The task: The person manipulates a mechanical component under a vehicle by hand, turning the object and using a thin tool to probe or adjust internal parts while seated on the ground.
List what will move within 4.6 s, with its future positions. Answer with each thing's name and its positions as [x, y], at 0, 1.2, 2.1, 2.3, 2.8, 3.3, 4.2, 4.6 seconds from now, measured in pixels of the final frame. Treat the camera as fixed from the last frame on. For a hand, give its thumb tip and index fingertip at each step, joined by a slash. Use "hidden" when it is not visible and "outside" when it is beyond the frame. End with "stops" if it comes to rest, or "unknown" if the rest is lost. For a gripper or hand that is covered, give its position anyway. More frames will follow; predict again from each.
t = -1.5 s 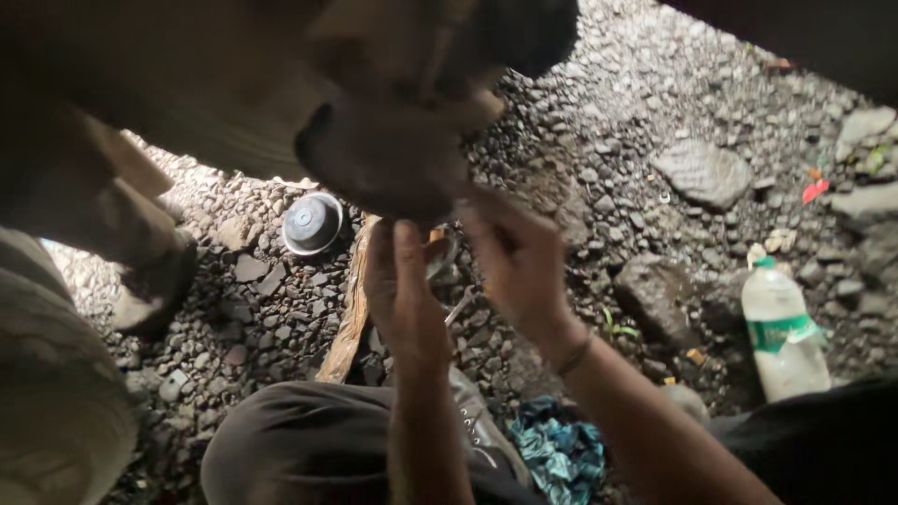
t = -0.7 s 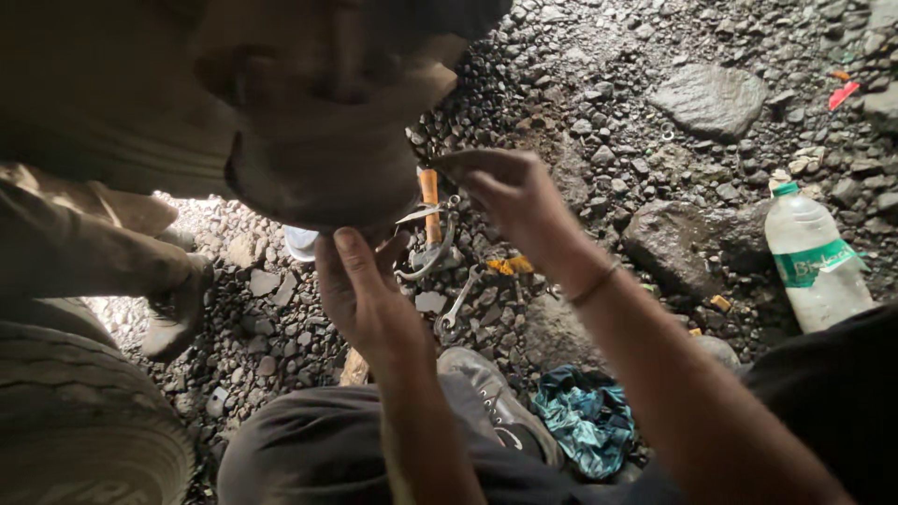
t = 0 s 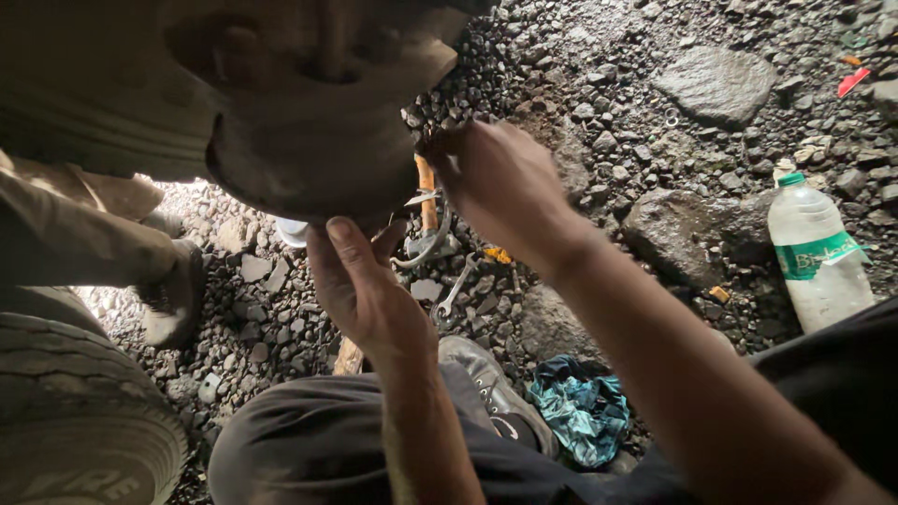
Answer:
thin flat metal blade: [420, 144] hidden [428, 156] [396, 184] [384, 185] [282, 197] [204, 179] [191, 181]
left hand: [333, 228]/[329, 194] [336, 230]/[336, 192] [340, 217]/[340, 181] [313, 224]/[346, 186] [290, 254]/[354, 187] [299, 245]/[352, 184] [261, 231]/[181, 198] [247, 214]/[182, 181]
right hand: [421, 140]/[429, 162] [400, 125]/[385, 126] [455, 160]/[435, 144] [446, 184]/[420, 170] [432, 181]/[399, 170] [311, 200]/[292, 188] [204, 173]/[213, 157] [189, 185]/[208, 168]

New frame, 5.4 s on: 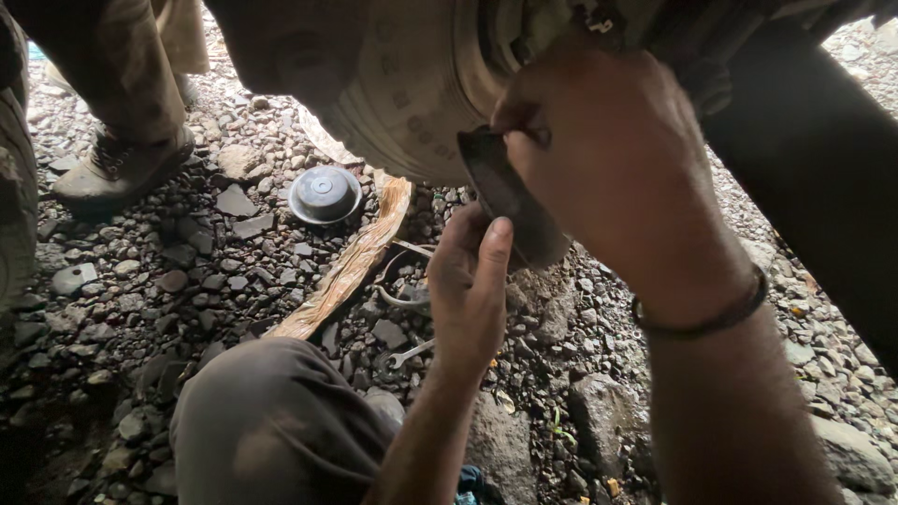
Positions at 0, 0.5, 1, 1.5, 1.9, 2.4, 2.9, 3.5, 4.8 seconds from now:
thin flat metal blade: [512, 132] [489, 133] [488, 134] hidden hidden hidden [507, 180] [524, 166] [493, 171]
left hand: [502, 226]/[511, 214] [503, 226]/[512, 213] [505, 225]/[514, 219] [503, 225]/[515, 216] [504, 225]/[516, 220] [503, 226]/[513, 218] [496, 226]/[508, 219] [498, 227]/[516, 227] [461, 227]/[507, 225]
right hand: [506, 126]/[508, 116] [508, 116]/[537, 54] [501, 113]/[521, 86] [486, 110]/[481, 82] [473, 97]/[453, 87] [527, 177]/[516, 137] [562, 225]/[539, 188] [563, 215]/[538, 166] [535, 224]/[515, 189]

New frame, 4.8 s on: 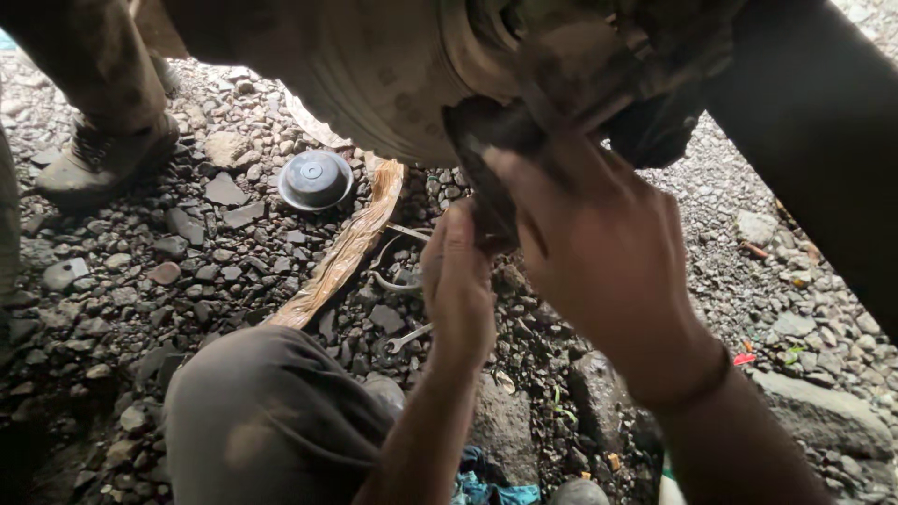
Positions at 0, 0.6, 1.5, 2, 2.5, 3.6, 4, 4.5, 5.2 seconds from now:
thin flat metal blade: [480, 150] [501, 181] hidden hidden [585, 262] [572, 237] [565, 227] [574, 255] [598, 261]
left hand: [452, 211]/[500, 207] [457, 216]/[489, 219] [463, 219]/[493, 235] [452, 211]/[497, 238] [447, 215]/[533, 205] [541, 231]/[533, 195] [542, 232]/[522, 190] [539, 234]/[518, 189] [528, 244]/[536, 219]
right hand: [526, 204]/[503, 169] [522, 201]/[505, 162] [494, 198]/[492, 150] [506, 202]/[503, 184] [601, 276]/[586, 272] [583, 267]/[566, 263] [576, 226]/[560, 240] [578, 256]/[574, 293] [611, 272]/[604, 287]

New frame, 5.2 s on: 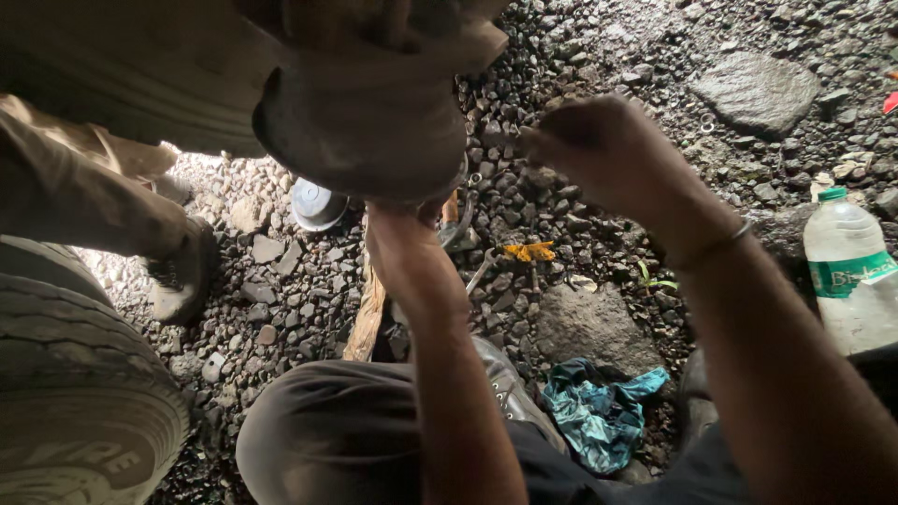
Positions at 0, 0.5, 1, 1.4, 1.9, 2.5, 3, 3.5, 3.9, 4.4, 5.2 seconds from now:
thin flat metal blade: [508, 139] [485, 119] [454, 91] [419, 61] [291, 163] hidden hidden hidden hidden hidden [353, 189]
left hand: [385, 194]/[404, 151] [396, 193]/[422, 166] [342, 190]/[350, 154] [218, 170]/[242, 105] [158, 218]/[213, 189] [234, 210]/[254, 167] [238, 192]/[257, 160] [240, 170]/[254, 145] [255, 180]/[280, 153] [253, 189]/[274, 153] [262, 179]/[277, 141]
right hand: [524, 143]/[537, 159] [460, 108]/[468, 132] [463, 84]/[464, 95] [435, 132]/[418, 104] [296, 177]/[266, 135] [195, 144]/[202, 142] [189, 125]/[194, 124] [248, 167]/[251, 149] [221, 173]/[235, 153] [323, 198]/[287, 176] [389, 189]/[336, 167]

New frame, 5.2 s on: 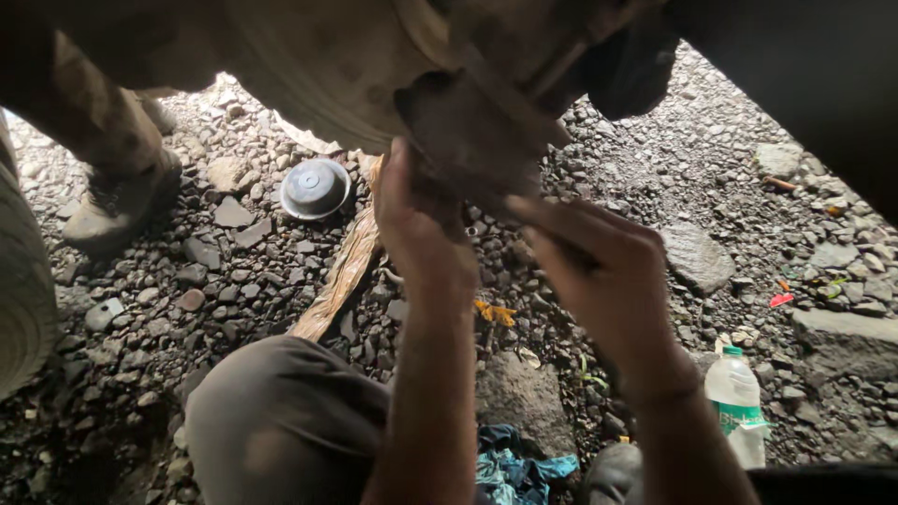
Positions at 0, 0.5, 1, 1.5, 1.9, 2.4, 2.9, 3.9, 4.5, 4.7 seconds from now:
thin flat metal blade: [505, 205] [483, 203] [457, 192] [484, 200] [503, 206] [525, 212] [570, 205] [567, 239] [568, 243] [600, 231]
left hand: [389, 155]/[415, 131] [393, 152]/[424, 140] [389, 143]/[411, 131] [389, 152]/[413, 130] [385, 151]/[412, 138] [379, 153]/[415, 129] [463, 182]/[404, 112] [437, 159]/[421, 105] [450, 156]/[423, 102] [459, 162]/[436, 103]
right hand: [529, 218]/[510, 182] [511, 220]/[494, 190] [455, 176]/[440, 156] [492, 141]/[501, 136] [482, 120]/[491, 113] [531, 213]/[552, 220] [593, 220]/[580, 205] [597, 259]/[578, 269] [597, 257]/[574, 253] [640, 261]/[607, 254]

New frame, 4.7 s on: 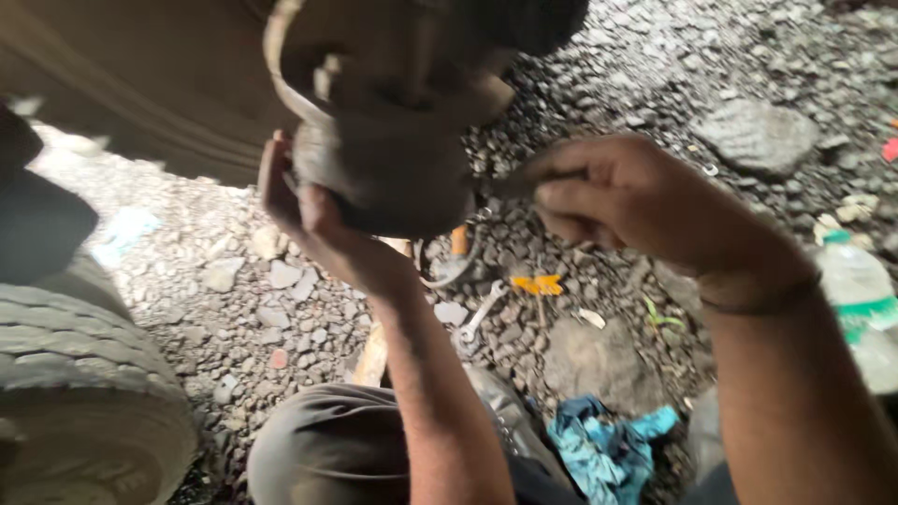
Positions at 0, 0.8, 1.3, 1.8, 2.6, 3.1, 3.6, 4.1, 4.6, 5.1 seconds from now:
thin flat metal blade: [498, 187] [476, 144] [453, 148] hidden hidden hidden outside outside outside outside
left hand: [305, 195]/[279, 144] [310, 186]/[309, 146] [312, 203]/[309, 165] stops
right hand: [550, 201]/[520, 205] [494, 153]/[493, 137] [474, 138]/[469, 133] [450, 119]/[439, 97] [388, 55]/[368, 24] [365, 11]/outside outside outside outside outside

